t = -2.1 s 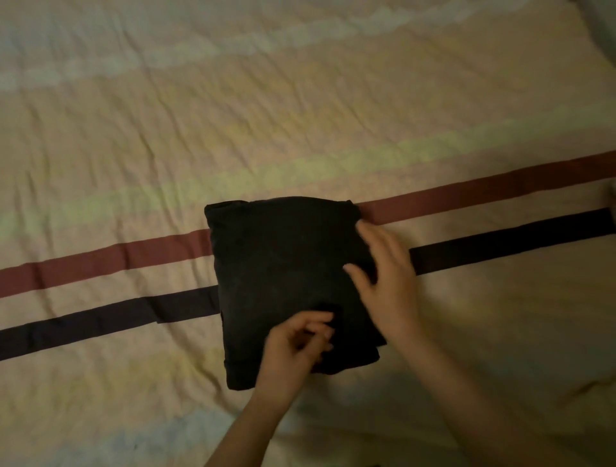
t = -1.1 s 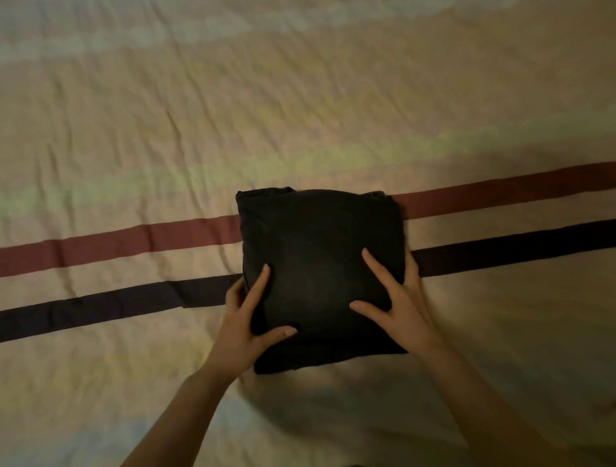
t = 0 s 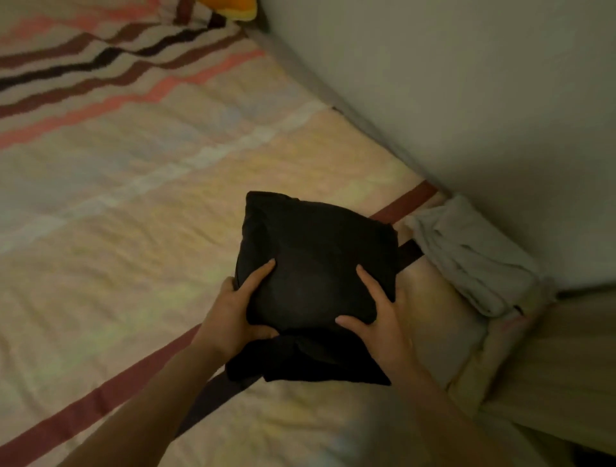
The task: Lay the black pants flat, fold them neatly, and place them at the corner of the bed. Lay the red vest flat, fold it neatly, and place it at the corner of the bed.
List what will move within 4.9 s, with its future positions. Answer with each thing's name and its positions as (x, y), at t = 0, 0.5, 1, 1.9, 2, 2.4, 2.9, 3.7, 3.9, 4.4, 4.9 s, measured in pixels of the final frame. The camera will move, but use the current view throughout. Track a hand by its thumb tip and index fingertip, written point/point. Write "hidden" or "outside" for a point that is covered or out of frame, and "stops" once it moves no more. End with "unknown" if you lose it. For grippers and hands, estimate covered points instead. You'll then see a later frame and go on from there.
black pants: (316, 289) (466, 235) (480, 244) (491, 243) (491, 243) (491, 243) (491, 243) hidden hidden hidden hidden
left hand: (279, 326)/(272, 259) (419, 237)/(443, 189) (432, 248)/(465, 209) (481, 165)/(481, 136) (495, 129)/(489, 96) unknown
right hand: (333, 314)/(357, 264) (465, 261)/(511, 235) (479, 262)/(540, 246) (517, 177)/(540, 159) (547, 138)/(558, 117) unknown

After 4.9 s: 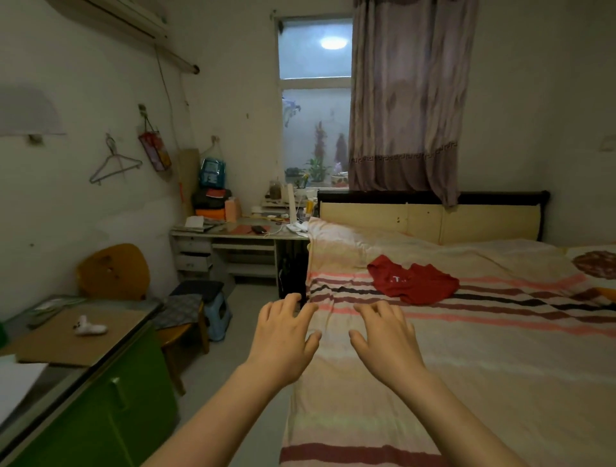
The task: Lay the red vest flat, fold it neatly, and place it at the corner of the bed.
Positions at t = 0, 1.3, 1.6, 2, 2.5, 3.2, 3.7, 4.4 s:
red vest: (412, 281) (412, 281) (412, 281) (412, 281) (412, 281) (412, 281) (404, 284) (403, 268)
left hand: (323, 322)/(318, 292) (247, 243)/(252, 231) (278, 222)/(286, 219) (302, 215)/(310, 211) (331, 223)/(337, 222) (368, 246)/(376, 244) (362, 268)/(381, 267) (379, 250)/(385, 245)
right hand: (349, 321)/(351, 299) (268, 234)/(278, 227) (292, 230)/(301, 224) (310, 220)/(318, 217) (346, 228)/(355, 225) (364, 258)/(375, 257) (366, 283)/(379, 284) (388, 257)/(388, 256)

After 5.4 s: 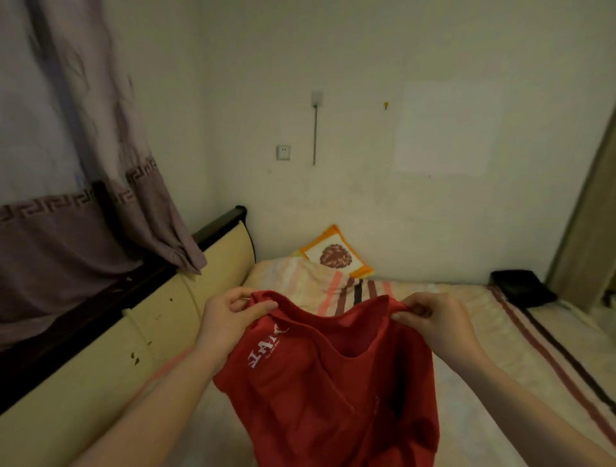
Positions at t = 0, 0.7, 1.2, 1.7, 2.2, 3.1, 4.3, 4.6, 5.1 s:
red vest: (337, 385) (421, 371) (608, 436) outside hidden hidden outside outside outside
left hand: (274, 306)/(268, 298) (375, 245)/(358, 252) outside unknown
right hand: (390, 317)/(396, 316) (549, 296)/(568, 297) outside unknown

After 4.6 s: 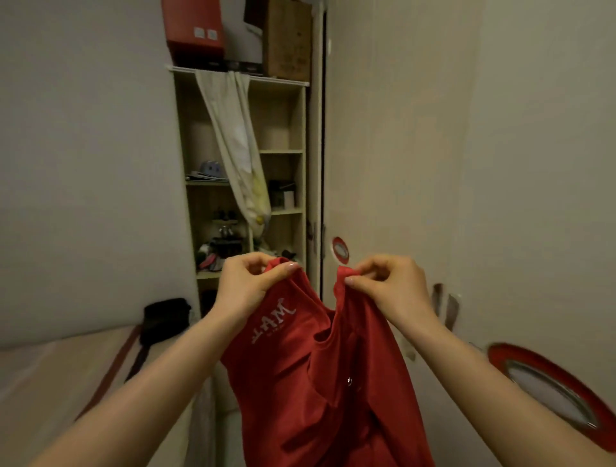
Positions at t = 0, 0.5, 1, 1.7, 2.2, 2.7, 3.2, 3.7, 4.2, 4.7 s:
red vest: (325, 376) (251, 296) (149, 271) (82, 282) (90, 295) (81, 294) (86, 300) (110, 307) (126, 330) (126, 361)
left hand: (297, 262)/(287, 270) (226, 231)/(219, 238) (112, 211)/(104, 218) (52, 241)/(51, 246) (51, 269)/(53, 272) (56, 267)/(55, 267) (61, 292)/(51, 287) (73, 302)/(77, 299) (110, 330)/(108, 331) (114, 373)/(109, 371)
right hand: (342, 280)/(349, 277) (255, 242)/(257, 238) (157, 222)/(162, 217) (76, 253)/(80, 247) (79, 275)/(77, 273) (57, 278)/(45, 270) (63, 263)/(58, 260) (93, 262)/(93, 260) (121, 288)/(120, 289) (144, 317)/(142, 318)

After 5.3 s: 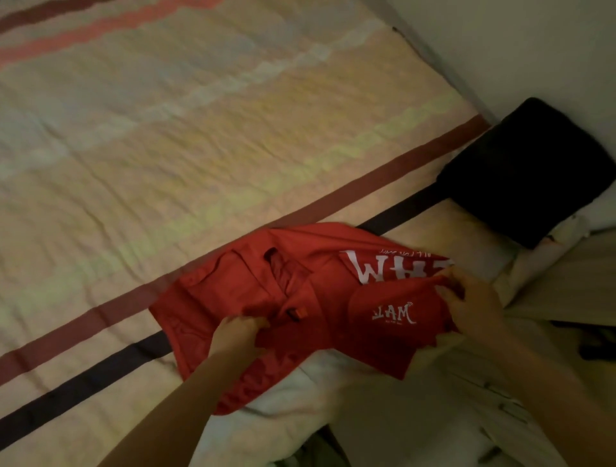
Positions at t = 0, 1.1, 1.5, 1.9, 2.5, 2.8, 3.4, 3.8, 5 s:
red vest: (298, 308) hidden hidden hidden outside (82, 341) (224, 236) (230, 247) (215, 195)

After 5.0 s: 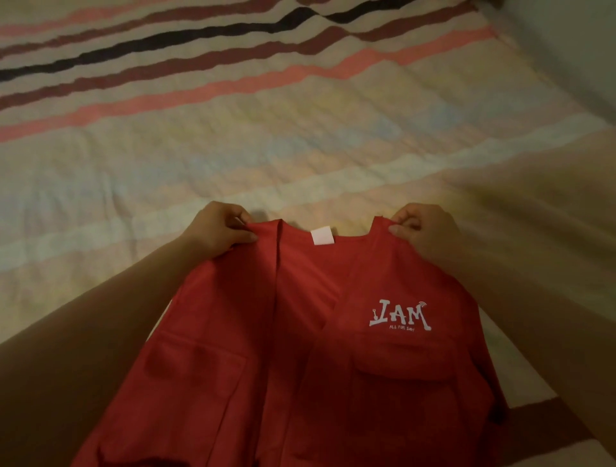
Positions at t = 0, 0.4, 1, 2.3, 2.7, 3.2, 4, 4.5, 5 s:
red vest: (303, 361) (307, 350) (293, 423) outside outside outside outside outside outside
left hand: (251, 240)/(248, 234) (262, 232)/(254, 215) (162, 364)/(128, 310) outside outside outside outside outside outside
right hand: (388, 228)/(390, 226) (383, 226)/(386, 221) (244, 422)/(250, 355) outside outside outside outside outside outside

